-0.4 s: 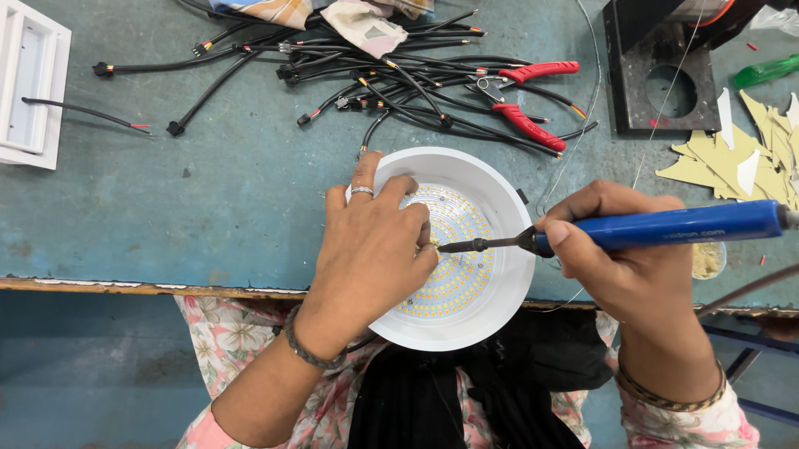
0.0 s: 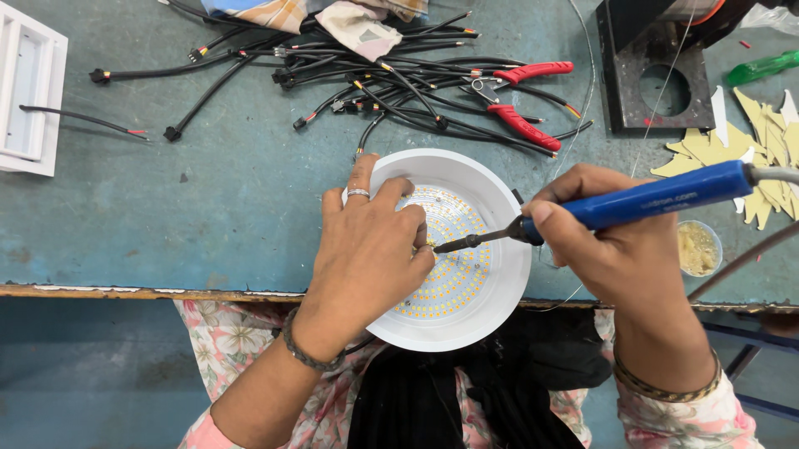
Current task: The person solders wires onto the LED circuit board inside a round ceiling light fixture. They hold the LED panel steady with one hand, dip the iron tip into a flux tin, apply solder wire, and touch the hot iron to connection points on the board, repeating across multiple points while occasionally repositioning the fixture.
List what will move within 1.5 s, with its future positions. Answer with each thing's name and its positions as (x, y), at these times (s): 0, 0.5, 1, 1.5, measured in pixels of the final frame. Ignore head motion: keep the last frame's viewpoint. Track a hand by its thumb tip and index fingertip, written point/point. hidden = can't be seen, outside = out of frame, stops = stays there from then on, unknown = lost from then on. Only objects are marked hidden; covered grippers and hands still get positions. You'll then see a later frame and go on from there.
blue-handled soldering iron: (597, 212) (771, 313) (748, 356) (743, 345)
right hand: (538, 205)/(539, 210) outside/(775, 314) (768, 351)/(743, 348) (730, 322)/(715, 323)

